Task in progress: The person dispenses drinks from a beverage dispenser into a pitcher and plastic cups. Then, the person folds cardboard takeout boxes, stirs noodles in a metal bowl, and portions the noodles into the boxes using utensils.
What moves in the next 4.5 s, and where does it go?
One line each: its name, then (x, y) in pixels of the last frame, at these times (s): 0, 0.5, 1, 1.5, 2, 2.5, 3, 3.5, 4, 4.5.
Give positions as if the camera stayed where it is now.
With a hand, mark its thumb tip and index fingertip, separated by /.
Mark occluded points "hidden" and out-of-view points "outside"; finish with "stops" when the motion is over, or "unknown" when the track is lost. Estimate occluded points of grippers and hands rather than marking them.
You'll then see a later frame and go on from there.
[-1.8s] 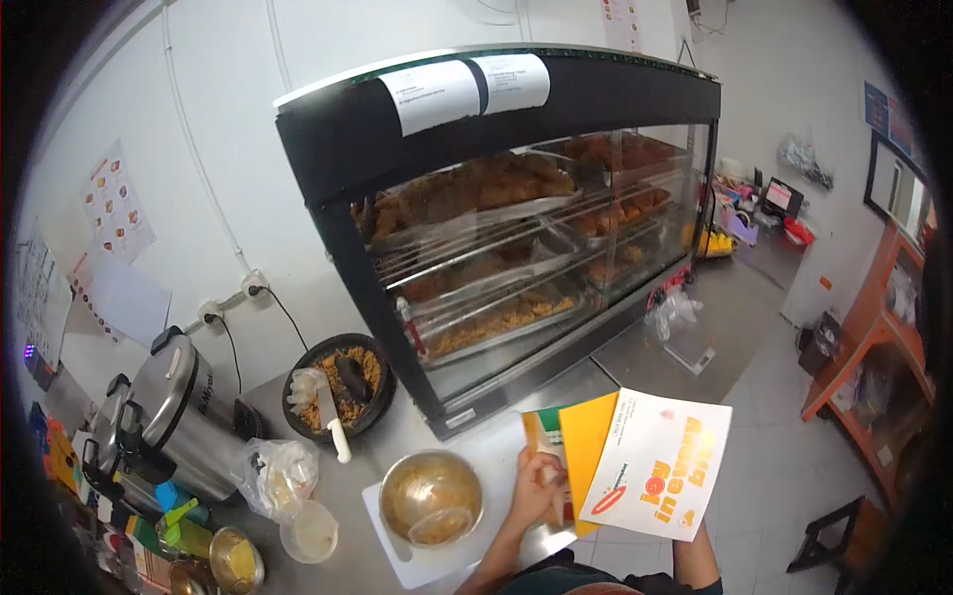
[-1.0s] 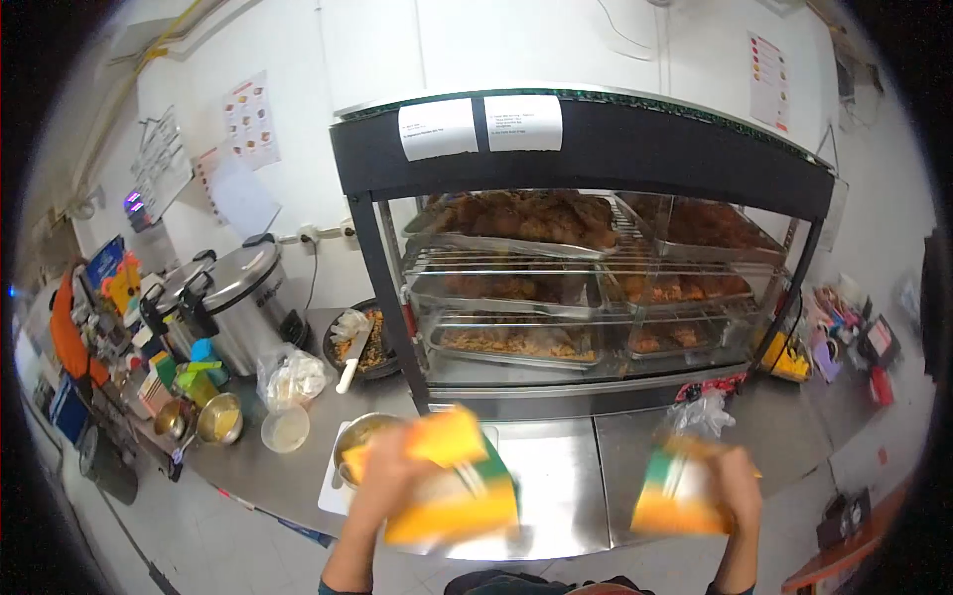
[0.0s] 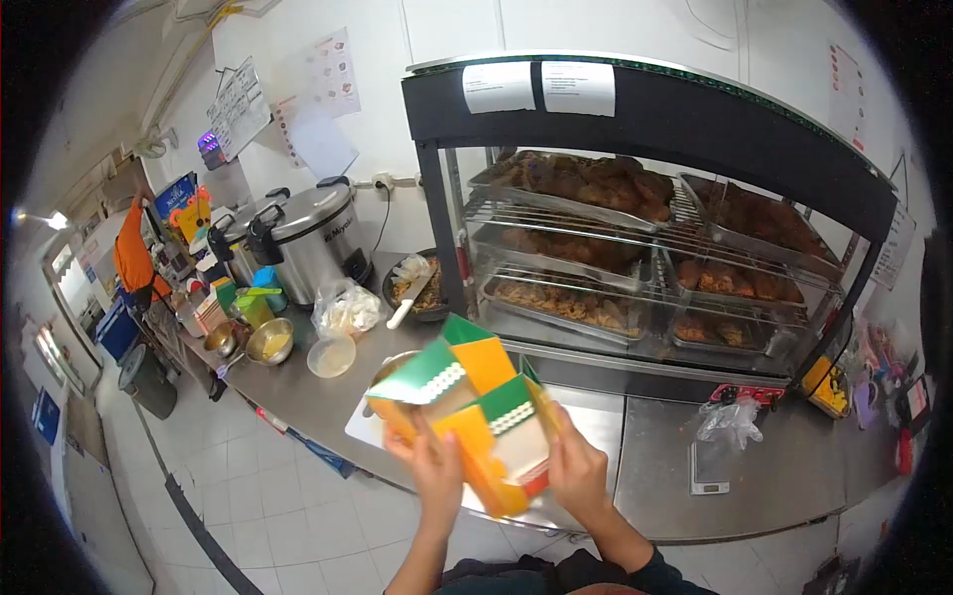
orange and green cardboard takeout box: (439, 379) (315, 412) (223, 453) (226, 384) (231, 350) (220, 345) (256, 339) (259, 355) (264, 341) (298, 360)
orange and green cardboard takeout box: (503, 443) (334, 460) (212, 461) (227, 403) (246, 358) (313, 359) (282, 351) (246, 321) stops
left hand: (452, 436)/(418, 412) (339, 461)/(309, 438) (224, 487)/(216, 470) (208, 413)/(211, 406) (224, 366)/(222, 357) (202, 336)/(208, 331) (236, 324)/(245, 318) (239, 329)/(243, 327) (241, 309)/(247, 306) (297, 322)/(302, 326)
right hand: (555, 447)/(557, 410) (396, 476)/(395, 442) (275, 478)/(268, 459) (303, 407)/(303, 396) (305, 381)/(311, 370) (340, 396)/(360, 392) (288, 391)/(301, 400) (272, 354)/(284, 345) (267, 356)/(294, 339) (279, 394)/(295, 387)

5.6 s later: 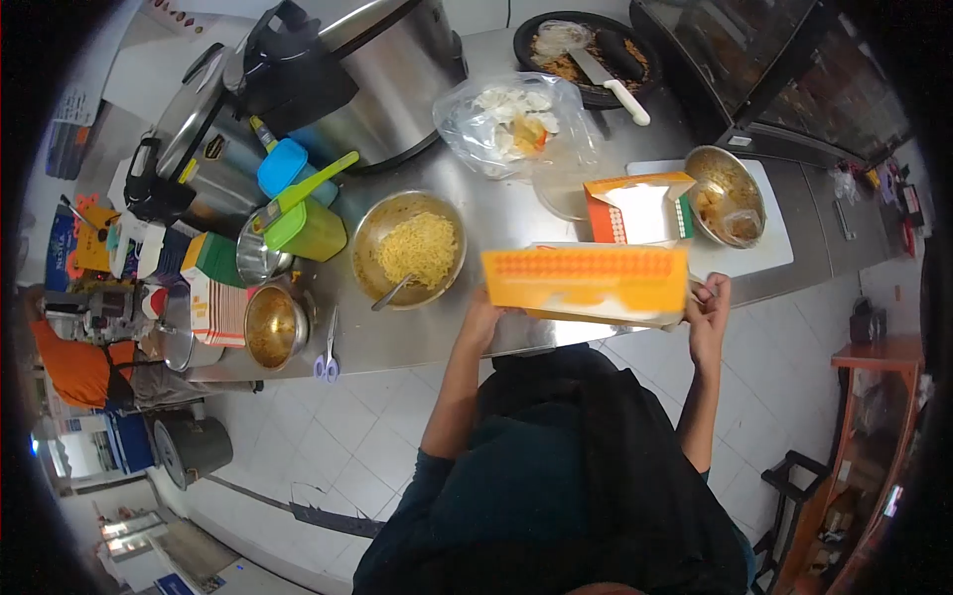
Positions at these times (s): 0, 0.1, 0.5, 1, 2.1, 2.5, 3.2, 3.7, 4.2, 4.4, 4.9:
orange and green cardboard takeout box: (585, 283) (566, 271) (764, 332) (727, 374) (493, 224) (503, 229) (503, 229) (494, 229) stops
orange and green cardboard takeout box: (640, 223) (640, 223) (640, 223) (640, 223) (645, 240) (654, 228) (647, 242) (639, 226) (626, 223) stops
metal bowl of noodles: (410, 250) (410, 250) (410, 250) (410, 250) (410, 250) (410, 250) (410, 250) (410, 250) (410, 250) (363, 231) (368, 230)
metal spoon: (392, 293) (392, 293) (392, 293) (392, 293) (392, 293) (392, 293) (392, 293) (392, 293) (360, 256) (359, 255) (373, 234)
left hand: (508, 281)/(521, 277) (499, 281)/(505, 274) (672, 291)/(701, 255) (644, 341)/(656, 302) (553, 279)/(539, 268) (604, 264)/(592, 238) (597, 279)/(593, 253) (544, 273)/(531, 253) (343, 257)/(336, 251) (332, 264)/(330, 263) (349, 250)/(350, 246)
right hand: (680, 293)/(697, 284) (661, 299)/(677, 286) (749, 314)/(759, 279) (755, 369)/(768, 339) (673, 254)/(692, 255) (713, 271)/(716, 245) (707, 276)/(704, 253) (704, 260)/(702, 246) (410, 294)/(408, 253) (403, 266)/(422, 228) (410, 259)/(429, 218)

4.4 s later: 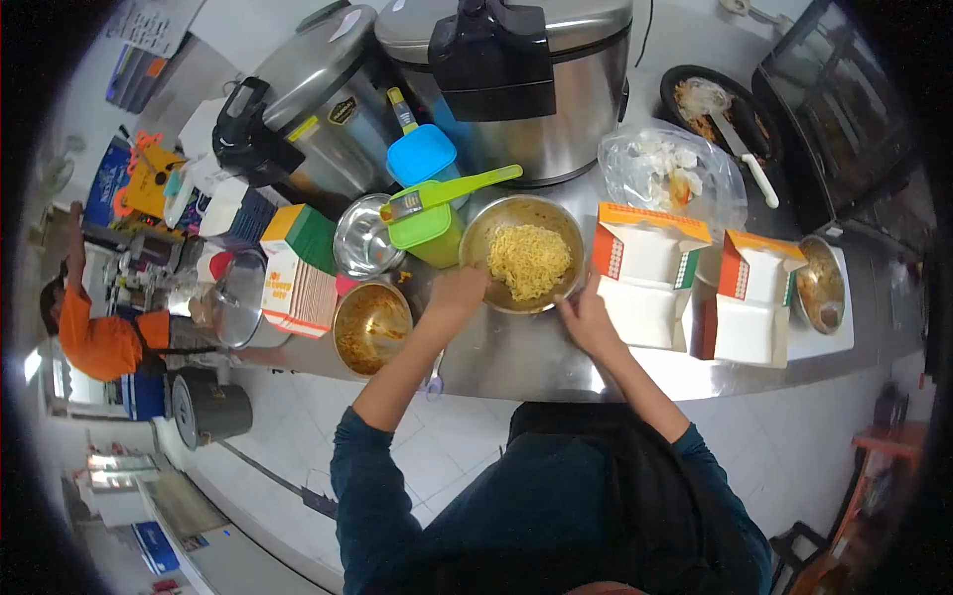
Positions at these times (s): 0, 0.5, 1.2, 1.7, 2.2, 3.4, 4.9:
metal spoon: (493, 274) (508, 252) (497, 254) (503, 267) (496, 250) (500, 255) (509, 283)
left hand: (478, 281)/(472, 279) (494, 269)/(494, 264) (486, 278)/(485, 281) (488, 285)/(486, 286) (494, 281)/(492, 280) (495, 281)/(491, 282) (492, 303)/(488, 307)
right hand: (559, 302)/(585, 266) (564, 295)/(588, 256) (567, 298)/(581, 262) (570, 298)/(583, 260) (576, 296)/(588, 258) (583, 301)/(594, 264) (572, 305)/(584, 270)

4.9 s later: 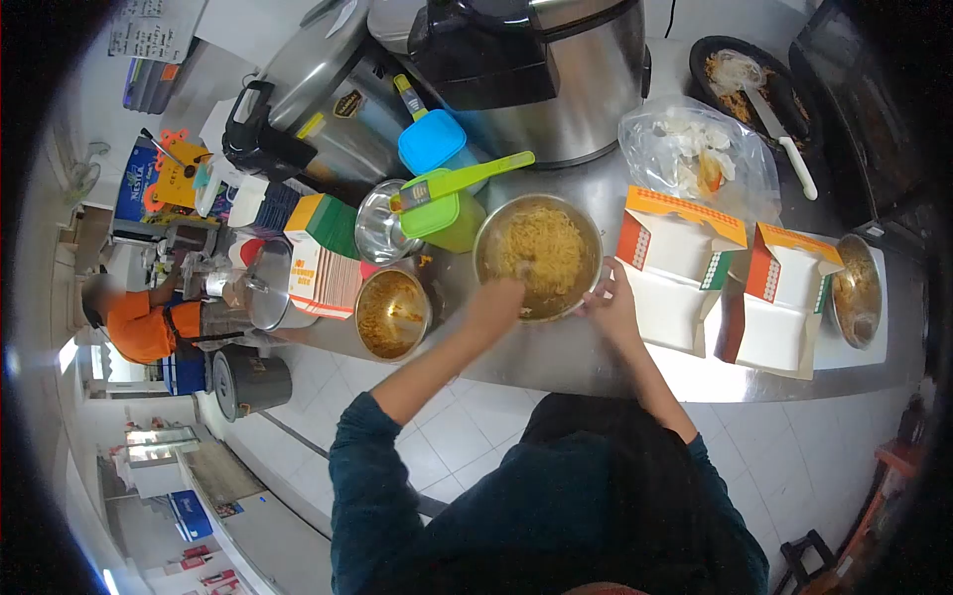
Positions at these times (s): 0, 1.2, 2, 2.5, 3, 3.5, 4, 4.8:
metal spoon: (523, 272) (516, 288) (490, 248) (509, 311) (528, 261) (520, 260) (510, 257) (514, 297)
left hand: (503, 294)/(500, 297) (506, 301)/(507, 301) (486, 249)/(483, 249) (481, 311)/(477, 314) (514, 273)/(517, 274) (503, 290)/(502, 286) (503, 283)/(499, 283) (503, 300)/(497, 302)
right hand: (587, 297)/(602, 260) (595, 293)/(608, 255) (598, 292)/(608, 254) (601, 294)/(605, 258) (597, 292)/(606, 254) (595, 291)/(604, 255) (603, 296)/(609, 257) (590, 308)/(605, 285)

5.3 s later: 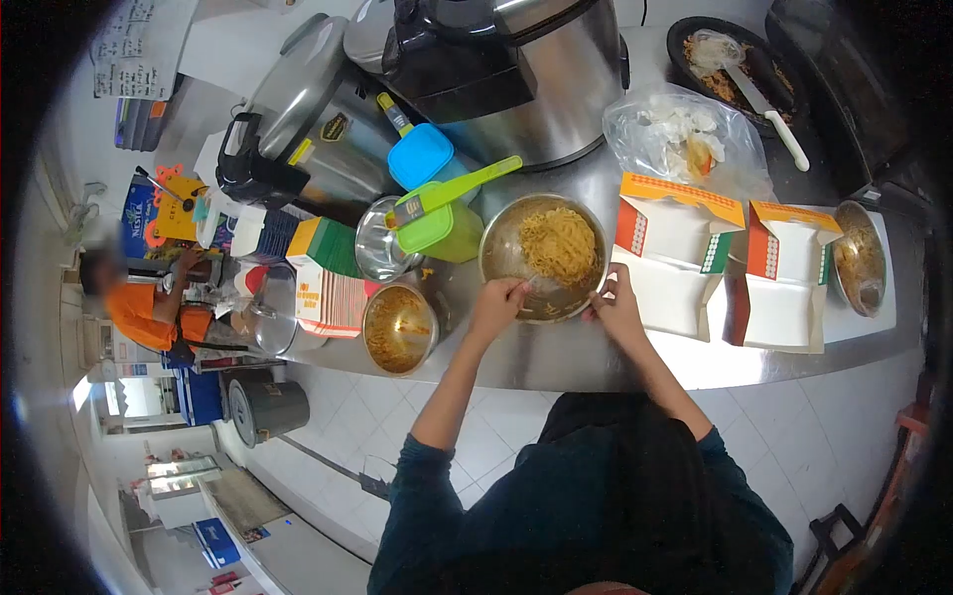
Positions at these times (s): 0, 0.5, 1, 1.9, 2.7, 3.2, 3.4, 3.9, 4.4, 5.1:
metal spoon: (535, 287) (513, 269) (506, 237) (496, 294) (478, 243) (518, 254) (496, 247) (540, 291) (539, 304) (559, 317)
left hand: (527, 285)/(525, 291) (501, 279)/(510, 287) (471, 254)/(469, 258) (472, 304)/(478, 296) (440, 223)/(429, 222) (490, 272)/(485, 268) (481, 267)/(475, 263) (510, 330)/(517, 307) (534, 306)/(538, 312) (555, 346)/(550, 339)
right hand: (593, 293)/(603, 272) (597, 285)/(607, 264) (603, 279)/(610, 253) (612, 273)/(612, 239) (604, 285)/(613, 256) (596, 303)/(607, 277) (599, 301)/(613, 265) (599, 299)/(609, 272) (600, 299)/(608, 276) (596, 297)/(604, 279)

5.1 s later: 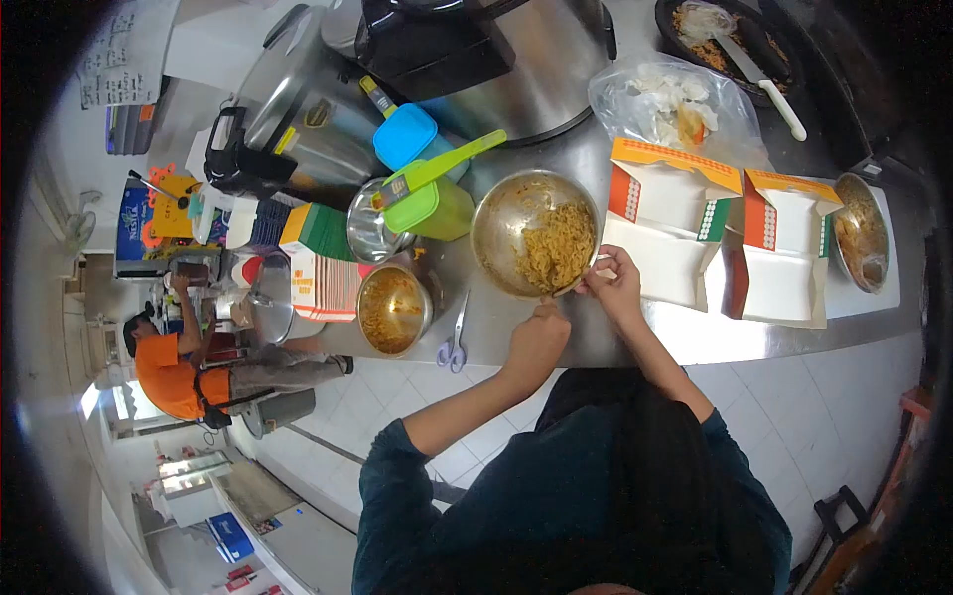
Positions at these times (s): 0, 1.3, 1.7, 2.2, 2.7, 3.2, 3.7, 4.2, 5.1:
metal spoon: (549, 290) (519, 275) (512, 231) (541, 252) (549, 263) (558, 276) (539, 246) (534, 236) (532, 229)
left hand: (546, 320)/(542, 313) (491, 293)/(496, 283) (498, 265)/(499, 264) (514, 266)/(511, 266) (576, 224)/(570, 222) (533, 295)/(532, 291) (509, 268)/(510, 263) (517, 234)/(515, 231) (516, 233)/(513, 230)
right hand: (587, 269)/(596, 251) (590, 267)/(606, 233) (591, 269)/(609, 235) (586, 270)/(606, 236) (588, 275)/(608, 240) (591, 276)/(610, 239) (592, 279)/(611, 240) (594, 273)/(607, 231) (601, 271)/(612, 226)

